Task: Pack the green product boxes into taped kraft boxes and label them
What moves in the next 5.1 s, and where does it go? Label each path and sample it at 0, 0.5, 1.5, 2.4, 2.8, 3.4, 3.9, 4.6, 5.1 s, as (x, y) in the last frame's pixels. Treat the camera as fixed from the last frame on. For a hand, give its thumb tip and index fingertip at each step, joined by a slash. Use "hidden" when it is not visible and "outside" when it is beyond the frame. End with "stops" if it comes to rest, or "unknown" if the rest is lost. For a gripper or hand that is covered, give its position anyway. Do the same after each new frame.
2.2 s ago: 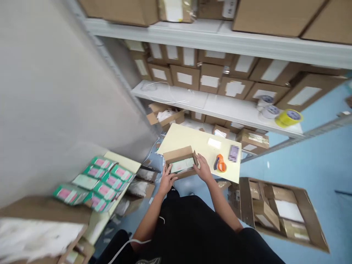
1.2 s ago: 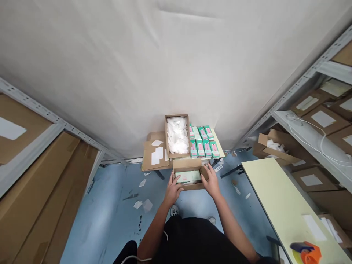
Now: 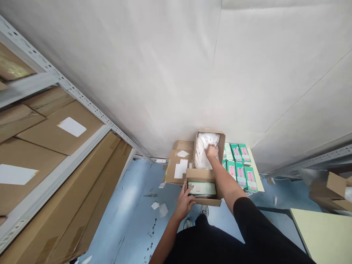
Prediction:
small kraft cardboard box: (203, 187) (202, 189) (247, 220) outside outside outside outside outside outside
small white plastic packet: (208, 149) (212, 148) (244, 220) outside outside outside outside outside hidden
left hand: (194, 203)/(196, 201) (192, 205)/(195, 203) (235, 233)/(236, 233) outside outside outside outside outside outside
right hand: (206, 149)/(209, 147) (214, 151)/(211, 148) (258, 236)/(260, 221) outside outside outside outside outside outside

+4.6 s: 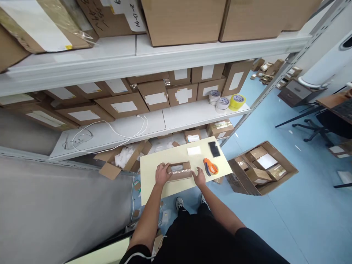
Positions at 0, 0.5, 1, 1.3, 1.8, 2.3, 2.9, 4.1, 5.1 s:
small kraft cardboard box: (179, 172) (185, 170) (188, 169) (189, 168) (188, 168) (187, 169) (187, 170) stops
orange and blue tape dispenser: (210, 167) (209, 164) (211, 166) (211, 166) (209, 166) (209, 164) (205, 161) (195, 164) (196, 167)
left hand: (171, 173)/(169, 164) (177, 175)/(176, 168) (180, 174)/(179, 167) (180, 174)/(179, 167) (180, 174)/(179, 167) (180, 174)/(180, 167) (181, 174)/(180, 167) (196, 171)/(197, 167) (171, 171)/(169, 172)
right hand: (194, 171)/(196, 168) (208, 168)/(209, 169) (217, 148)/(219, 146) (215, 147)/(218, 144) (211, 161)/(213, 164) (209, 172)/(210, 166) (206, 167)/(207, 165) (198, 172)/(198, 168) (196, 168)/(198, 166)

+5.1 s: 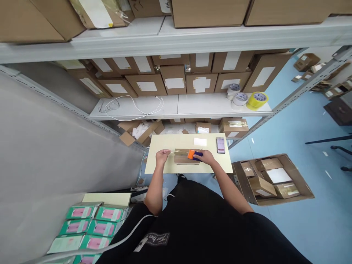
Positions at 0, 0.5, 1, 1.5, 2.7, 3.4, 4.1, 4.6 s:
orange and blue tape dispenser: (195, 155) (192, 156) (192, 156) (208, 156) (193, 154) (199, 155) (207, 156) (204, 155)
right hand: (194, 155)/(197, 154) (188, 156)/(196, 155) (190, 155)/(195, 155) (203, 156)/(210, 155) (190, 153)/(196, 154) (198, 154)/(203, 157) (204, 155)/(210, 157) (204, 154)/(209, 157)

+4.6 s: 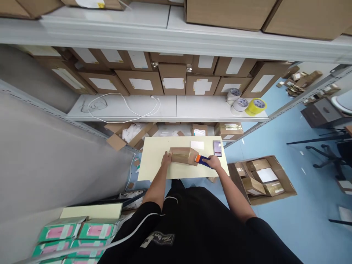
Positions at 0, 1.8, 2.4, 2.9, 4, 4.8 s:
small kraft cardboard box: hidden (182, 154) (181, 151) (180, 151) (178, 151) (177, 149)
orange and blue tape dispenser: (203, 160) (209, 163) (211, 165) stops
right hand: (203, 159)/(208, 162) (207, 163)/(209, 164) (192, 155)/(192, 151) (195, 148)/(198, 146) (204, 146)/(204, 146) (200, 152)/(202, 145)

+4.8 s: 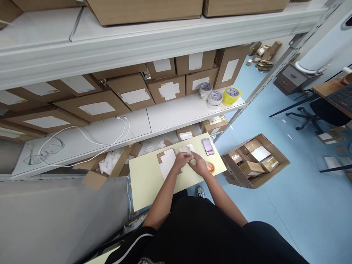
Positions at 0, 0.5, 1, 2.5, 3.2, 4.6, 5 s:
white shipping label: (187, 153) (200, 157) (209, 153) (185, 170) (179, 185) (64, 221) (100, 197)
left hand: (191, 155)/(192, 157) (193, 155)/(192, 156) (193, 150)/(192, 145) (191, 180)/(188, 176) (192, 185)/(196, 184) (62, 230)/(76, 223) (110, 202)/(113, 201)
right hand: (191, 161)/(191, 153) (205, 155)/(205, 158) (213, 155)/(212, 154) (200, 179)/(199, 179) (201, 188)/(200, 187) (90, 178)/(98, 171) (109, 195)/(116, 197)

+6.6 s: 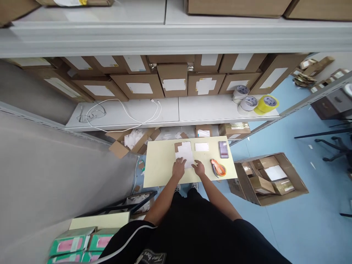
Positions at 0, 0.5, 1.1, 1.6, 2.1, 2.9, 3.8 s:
small kraft cardboard box: (184, 154) (176, 155) (187, 150) (241, 170) (281, 167) (276, 163) (276, 163)
white shipping label: (186, 155) (169, 155) hidden hidden hidden hidden hidden
right hand: (192, 164)/(193, 161) (181, 163)/(183, 159) (185, 165)/(188, 161) (247, 186)/(247, 183) (306, 188)/(305, 186) (254, 163)/(253, 158) (212, 168)/(214, 167)

